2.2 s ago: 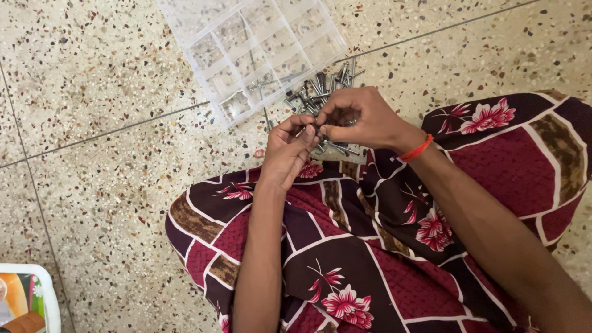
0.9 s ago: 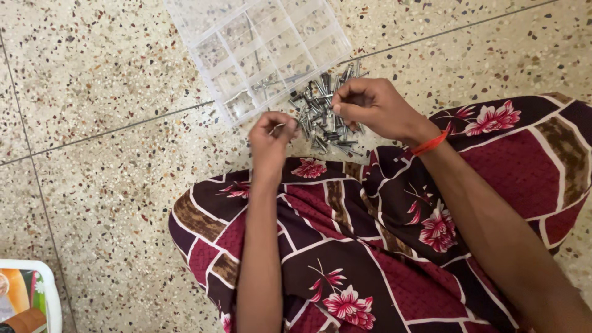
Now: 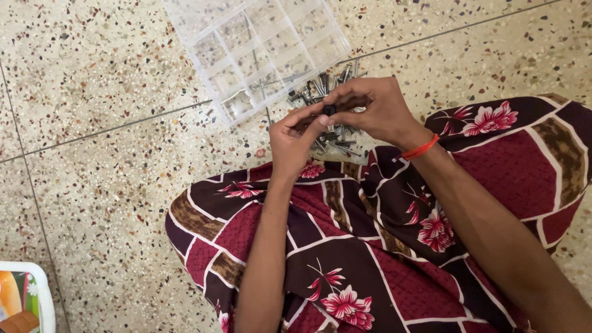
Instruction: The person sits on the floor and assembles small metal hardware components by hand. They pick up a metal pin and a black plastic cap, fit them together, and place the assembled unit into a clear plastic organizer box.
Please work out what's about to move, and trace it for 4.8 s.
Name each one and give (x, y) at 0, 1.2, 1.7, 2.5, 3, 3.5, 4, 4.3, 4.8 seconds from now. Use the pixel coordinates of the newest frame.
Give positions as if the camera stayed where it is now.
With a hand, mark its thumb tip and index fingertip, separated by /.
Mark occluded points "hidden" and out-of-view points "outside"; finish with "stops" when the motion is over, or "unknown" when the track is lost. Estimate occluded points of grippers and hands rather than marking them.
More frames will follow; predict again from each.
left hand: (323, 118)/(321, 103) (314, 111)/(320, 109) (318, 116)/(323, 117) (320, 119)/(318, 107) (317, 115)/(319, 105) (324, 121)/(319, 106) (311, 114)/(312, 102) (308, 116)/(308, 106) (321, 119)/(323, 109)
right hand: (332, 119)/(329, 100) (328, 128)/(316, 101) (331, 126)/(320, 109) (332, 119)/(326, 110) (329, 118)/(329, 115) (334, 122)/(335, 114) (337, 111)/(328, 101) (340, 107)/(327, 101) (334, 112)/(326, 105)

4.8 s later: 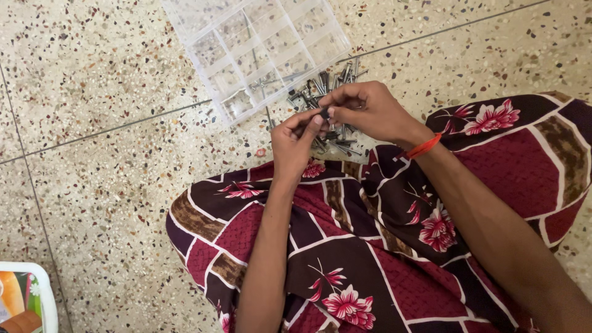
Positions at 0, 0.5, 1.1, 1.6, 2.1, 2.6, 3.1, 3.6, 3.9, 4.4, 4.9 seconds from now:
thin metal pin: hidden (331, 125) (332, 112) hidden hidden hidden (332, 122) (330, 124) hidden hidden hidden
left hand: (320, 118)/(322, 108) (319, 118)/(325, 114) (315, 116)/(316, 106) (322, 121)/(320, 113) (322, 114)/(328, 113) (315, 112)/(326, 118) (322, 116)/(319, 108) (319, 117)/(320, 115) (316, 116)/(316, 111) (314, 115)/(308, 107) (318, 118)/(314, 108)
right hand: (333, 112)/(324, 105) (336, 116)/(327, 117) (339, 113)/(332, 107) (330, 114)/(324, 99) (334, 108)/(330, 104) (329, 111)/(324, 100) (331, 106)/(324, 102) (329, 114)/(322, 108) (328, 112)/(315, 103) (325, 118)/(318, 107) (327, 112)/(318, 98)

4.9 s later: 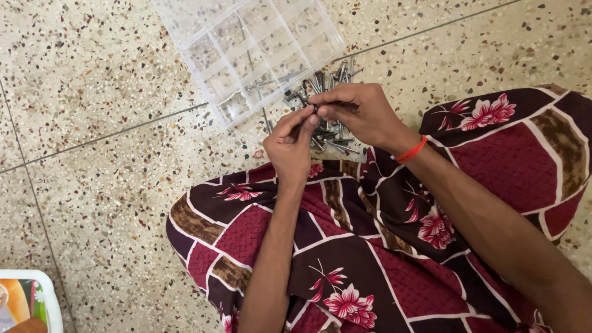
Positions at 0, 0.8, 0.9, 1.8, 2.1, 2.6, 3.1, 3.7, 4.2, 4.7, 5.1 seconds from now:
small black plastic cap: (315, 109) (321, 112) (321, 113) (320, 121) (321, 125) (319, 120) stops
left hand: (314, 118)/(310, 107) (317, 120)/(313, 111) (318, 122)/(313, 115) (318, 127)/(306, 111) (320, 131)/(311, 123) (321, 128)/(308, 108) (317, 126)/(306, 106) (315, 123)/(312, 113) (310, 119)/(312, 119) (313, 123)/(315, 124) (310, 120)/(319, 124)
right hand: (323, 111)/(313, 98) (326, 116)/(318, 103) (328, 117)/(320, 106) (327, 122)/(317, 115) (327, 126)/(319, 124) (325, 120)/(312, 114) (324, 124)/(316, 111) (322, 122)/(320, 109) (323, 123)/(320, 113) (321, 125)/(320, 118) (326, 121)/(318, 107)

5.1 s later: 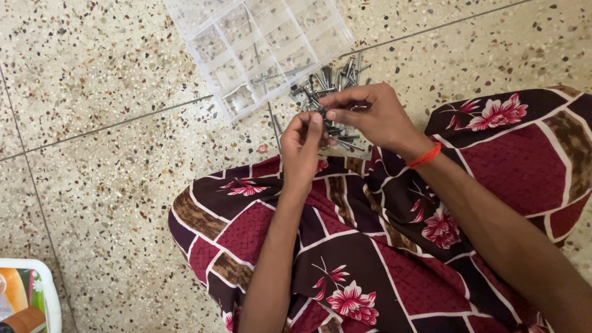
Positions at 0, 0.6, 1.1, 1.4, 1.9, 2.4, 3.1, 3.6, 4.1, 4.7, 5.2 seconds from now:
left hand: (315, 115)/(325, 119) (318, 121)/(322, 118) (317, 121)/(324, 117) (322, 122)/(330, 115) (324, 124)/(320, 115) (318, 122)/(316, 117) stops
right hand: (333, 117)/(324, 102) (332, 114)/(327, 105) (333, 117)/(327, 106) (334, 121)/(324, 110) (334, 116)/(327, 103) (330, 124)/(324, 111) (328, 117)/(323, 103) (329, 117)/(323, 102) (329, 121)/(327, 99) (329, 116)/(325, 112) (326, 123)/(315, 125)

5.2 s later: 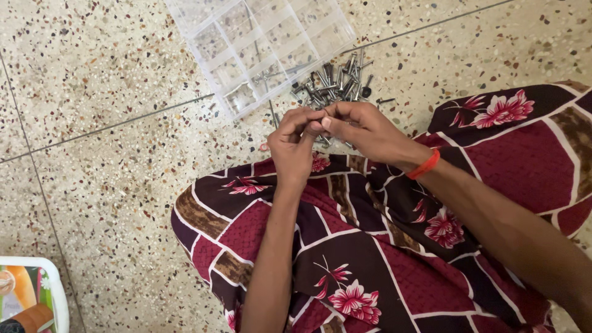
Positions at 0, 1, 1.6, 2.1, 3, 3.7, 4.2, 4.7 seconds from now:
small black plastic cap: (323, 113) (324, 114) (320, 116) (316, 117) hidden (322, 120) (322, 118) (306, 118)
left hand: (321, 122)/(321, 113) (322, 122)/(320, 113) (326, 128)/(322, 118) (313, 120)/(314, 111) (331, 120)/(329, 102) (324, 125)/(320, 112) (315, 126)/(318, 110) (321, 128)/(322, 114)
right hand: (327, 123)/(316, 125) (332, 109)/(327, 113) (330, 122)/(325, 126) (333, 110)/(323, 119) (330, 121)/(329, 119) (334, 116)/(325, 125) (332, 118)/(324, 123) (330, 123)/(327, 128)

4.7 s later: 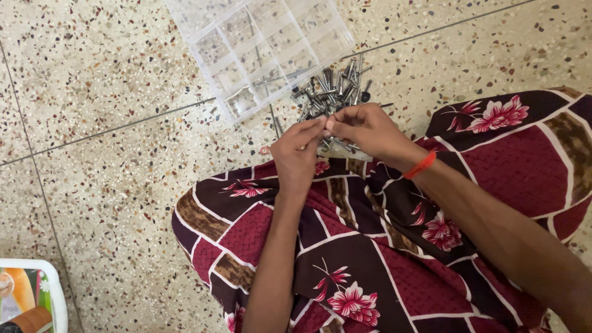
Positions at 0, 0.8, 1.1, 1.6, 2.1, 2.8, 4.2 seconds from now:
small black plastic cap: (306, 122) (286, 122) hidden hidden hidden hidden hidden
left hand: (321, 131)/(322, 117) (278, 124)/(274, 119) (286, 125)/(287, 106) (293, 125)/(297, 93) (318, 115)/(310, 94) (297, 108)/(294, 100) (300, 111)/(306, 95)
right hand: (329, 127)/(327, 131) (342, 108)/(336, 108) (334, 121)/(349, 123) (336, 118)/(343, 118) (341, 126)/(340, 105) (343, 135)/(332, 97) (337, 128)/(345, 127)

